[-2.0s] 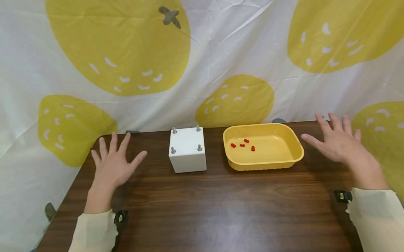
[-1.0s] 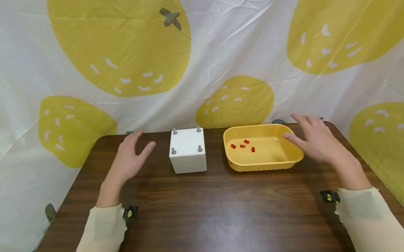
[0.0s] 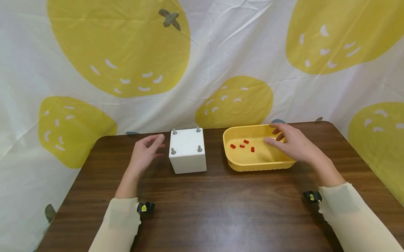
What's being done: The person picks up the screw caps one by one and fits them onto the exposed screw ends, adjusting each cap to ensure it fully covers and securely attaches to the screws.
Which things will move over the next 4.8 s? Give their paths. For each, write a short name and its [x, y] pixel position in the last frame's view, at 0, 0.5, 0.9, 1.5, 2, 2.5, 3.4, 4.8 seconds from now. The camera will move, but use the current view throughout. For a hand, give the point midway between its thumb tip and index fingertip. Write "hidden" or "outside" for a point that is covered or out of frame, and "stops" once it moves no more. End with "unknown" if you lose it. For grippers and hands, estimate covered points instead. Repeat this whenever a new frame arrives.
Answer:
small red screw cap: [252, 149] [252, 149] [252, 149] [252, 149] [252, 148] [251, 148] [251, 145] [220, 138]
left hand: [168, 135] [171, 137] [173, 137] [176, 138] stops
right hand: [265, 133] [257, 139] [253, 143] [251, 147] [251, 149] [249, 150] [249, 146] [220, 140]

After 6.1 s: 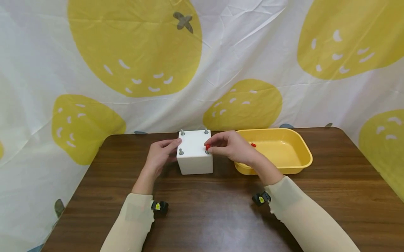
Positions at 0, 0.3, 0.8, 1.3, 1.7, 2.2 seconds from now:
right hand: [209, 148] [208, 150] [209, 151] [209, 151] [210, 150] [218, 144]

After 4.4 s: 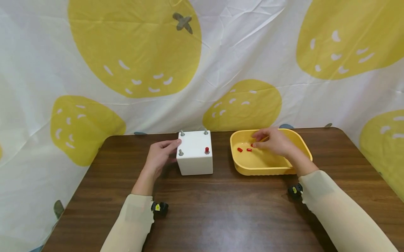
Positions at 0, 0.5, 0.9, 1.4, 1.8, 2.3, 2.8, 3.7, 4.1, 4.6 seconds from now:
small red screw cap: [252, 145] [252, 145] [252, 145] [254, 146] [254, 142] [255, 139] [251, 135] [238, 129] [233, 129] [224, 128]
right hand: [252, 141] [251, 144] [251, 145] [252, 147] [252, 143] [253, 140] [249, 138] [237, 132] [232, 131] [223, 130]

